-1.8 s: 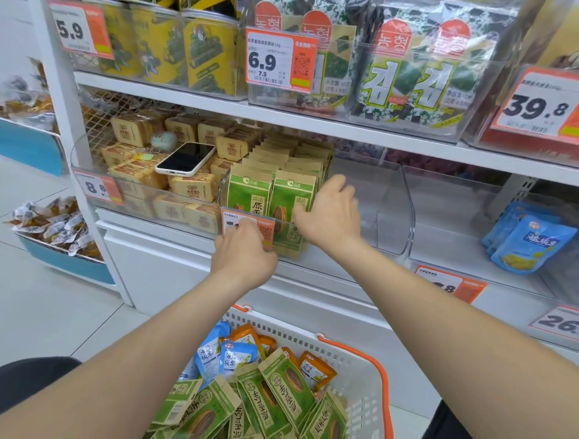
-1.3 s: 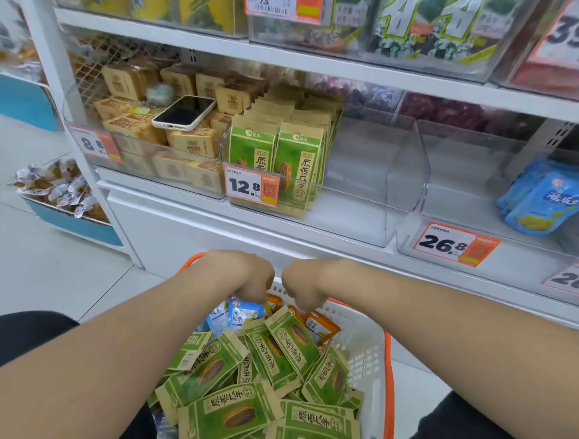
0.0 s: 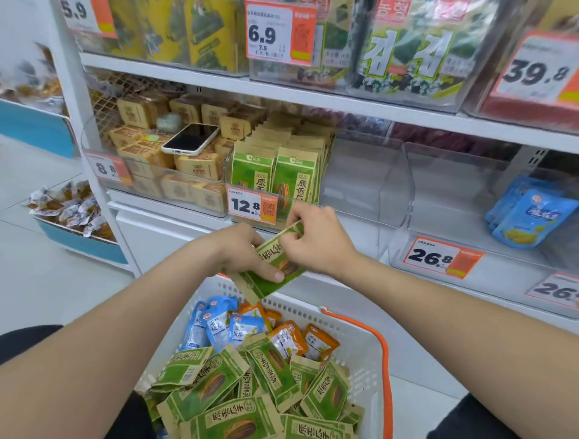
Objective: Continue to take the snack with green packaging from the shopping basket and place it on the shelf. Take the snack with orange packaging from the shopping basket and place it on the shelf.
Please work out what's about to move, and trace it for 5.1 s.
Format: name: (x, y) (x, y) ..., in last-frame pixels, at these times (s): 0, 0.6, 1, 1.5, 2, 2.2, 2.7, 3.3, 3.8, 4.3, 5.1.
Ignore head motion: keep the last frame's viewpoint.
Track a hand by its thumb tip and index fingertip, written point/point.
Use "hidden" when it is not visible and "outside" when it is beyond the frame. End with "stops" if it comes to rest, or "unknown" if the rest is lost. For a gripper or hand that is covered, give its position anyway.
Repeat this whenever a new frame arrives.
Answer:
green sunflower seed packet: (270, 267) (288, 211) (305, 198) (328, 147) (291, 189) stops
orange snack pouch: (252, 314) (252, 314) (252, 314) (252, 314) (252, 314) (252, 314) (252, 314) hidden hidden (270, 321) (368, 215)
left hand: (283, 280)/(270, 267) (292, 181)/(275, 177) (288, 174)/(289, 177) (261, 201)/(258, 180) (265, 212)/(262, 190) (260, 217)/(263, 200) (226, 279)/(236, 274) (221, 283)/(234, 277) (222, 281)/(237, 276) (238, 310)/(246, 291) (363, 197)/(370, 201)
right hand: (289, 235)/(291, 233) (269, 226)/(287, 186) (274, 207)/(311, 147) (331, 158)/(351, 116) (291, 183)/(308, 194) (291, 185)/(322, 194) (291, 280)/(298, 284) (270, 317)/(237, 306) (259, 317)/(264, 317) (283, 293)/(299, 300) (386, 172)/(386, 195)

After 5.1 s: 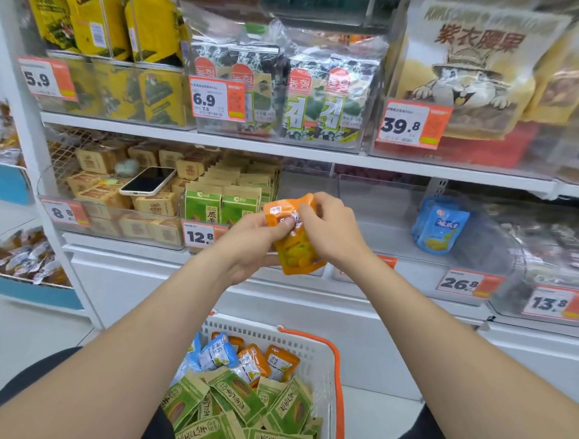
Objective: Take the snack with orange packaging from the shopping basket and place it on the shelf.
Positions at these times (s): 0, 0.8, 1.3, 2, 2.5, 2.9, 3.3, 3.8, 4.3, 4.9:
orange snack pouch: (295, 235) (368, 218) (356, 215) (351, 207) (352, 204) (351, 202) stops
left hand: (292, 222)/(300, 224) (350, 226)/(335, 204) (345, 224)/(335, 214) (346, 221)/(329, 225) (349, 221)/(329, 225) (349, 221)/(328, 227) (348, 225)/(331, 227) (308, 257)/(289, 267) (237, 332)/(234, 337) (238, 327)/(244, 329)
right hand: (307, 201)/(309, 219) (372, 210)/(380, 208) (357, 220)/(359, 206) (352, 205)/(365, 199) (347, 216)/(354, 215) (349, 215)/(348, 219) (354, 216)/(353, 222) (319, 220)/(322, 213) (293, 341)/(290, 339) (284, 375)/(285, 373)

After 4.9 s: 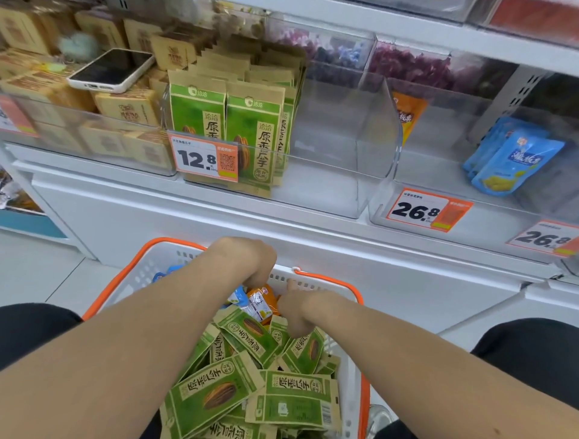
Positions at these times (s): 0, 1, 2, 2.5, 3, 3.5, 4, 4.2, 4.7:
orange snack pouch: hidden (313, 251) (427, 129) (401, 125) (396, 131) (399, 129) (418, 121) stops
left hand: (250, 272)/(256, 272) (335, 257)/(323, 249) (429, 149)/(418, 125) (403, 150)/(397, 131) (400, 151)/(390, 137) (406, 151)/(393, 136) (401, 157)/(392, 141) (365, 191)/(345, 199) (219, 273)/(233, 271)
right hand: (301, 322)/(303, 320) (352, 200)/(344, 210) (453, 119)/(443, 124) (414, 123)/(424, 115) (397, 131)/(402, 138) (395, 134)/(392, 146) (441, 102)/(429, 118) (399, 104)/(403, 135) (287, 274)/(295, 275)

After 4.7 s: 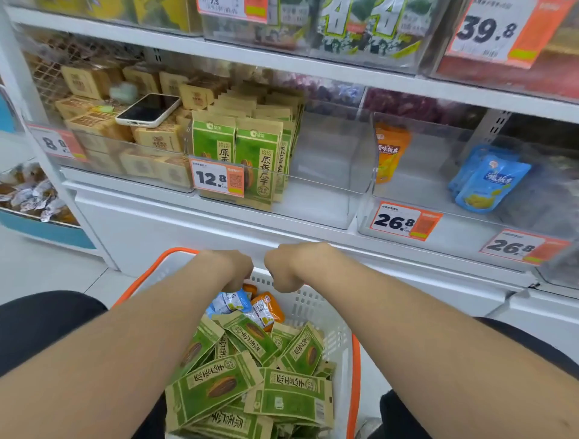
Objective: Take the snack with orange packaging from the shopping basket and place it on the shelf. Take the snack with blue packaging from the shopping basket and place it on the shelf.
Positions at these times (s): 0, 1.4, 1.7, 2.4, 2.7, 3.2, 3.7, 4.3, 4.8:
blue snack pouch: (232, 302) (277, 279) (302, 258) (295, 213) (301, 206) (340, 163) (448, 148) (505, 186) (485, 183)
left hand: (224, 277)/(237, 277) (266, 261)/(270, 259) (281, 229)/(286, 229) (292, 185)/(289, 189) (301, 173)/(283, 171) (317, 152)/(332, 162) (439, 167)/(448, 154) (457, 201)/(464, 204) (465, 208)/(454, 220)
right hand: (282, 276)/(288, 276) (288, 293)/(309, 275) (294, 266)/(302, 258) (280, 238)/(280, 219) (283, 226)/(284, 205) (335, 169)/(332, 157) (447, 157)/(452, 138) (495, 197)/(528, 185) (479, 193)/(532, 170)

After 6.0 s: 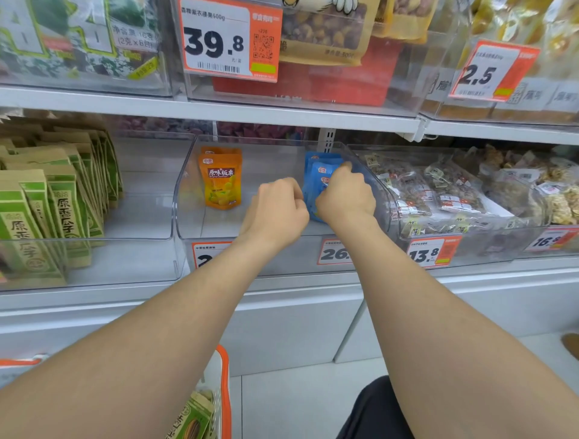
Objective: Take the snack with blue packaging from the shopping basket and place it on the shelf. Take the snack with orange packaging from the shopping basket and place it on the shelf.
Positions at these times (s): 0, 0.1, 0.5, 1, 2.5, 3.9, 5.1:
blue snack pouch: (321, 186) (326, 197) stops
orange snack pouch: (126, 400) (126, 400) (126, 400) (126, 400) (133, 350) (235, 187) (226, 182)
left hand: (289, 200)/(299, 201) (281, 195)/(293, 185) (181, 207)/(189, 203) (87, 373)/(100, 372) (105, 359)/(75, 348) (179, 191)/(176, 187) (183, 194)/(178, 193)
right hand: (328, 196)/(344, 177) (318, 192)/(323, 184) (209, 245)/(215, 232) (148, 381)/(140, 390) (124, 368)/(152, 351) (223, 173)/(243, 171) (213, 197)/(210, 197)

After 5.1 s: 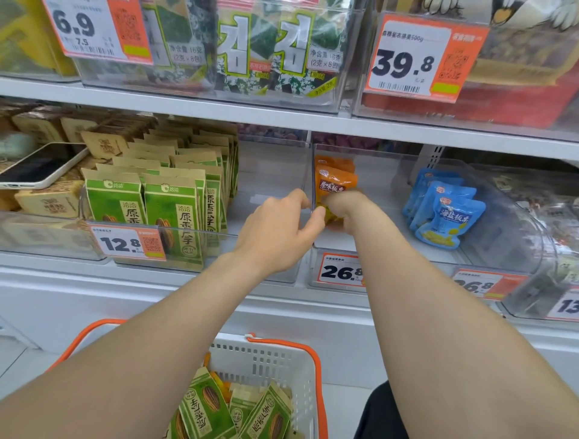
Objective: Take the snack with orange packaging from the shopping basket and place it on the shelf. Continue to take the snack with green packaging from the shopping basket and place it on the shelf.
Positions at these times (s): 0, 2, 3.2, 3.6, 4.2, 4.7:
green sunflower seed packet: outside outside outside outside outside (227, 376)
left hand: (322, 205)/(308, 202) (316, 234)/(306, 218) (277, 271)/(271, 263) (219, 419)/(212, 398) (199, 423)/(220, 420) (212, 374)/(200, 362)
right hand: (324, 206)/(321, 206) (330, 196)/(332, 196) (319, 210)/(322, 198) (268, 410)/(274, 418) outside (226, 350)/(217, 381)

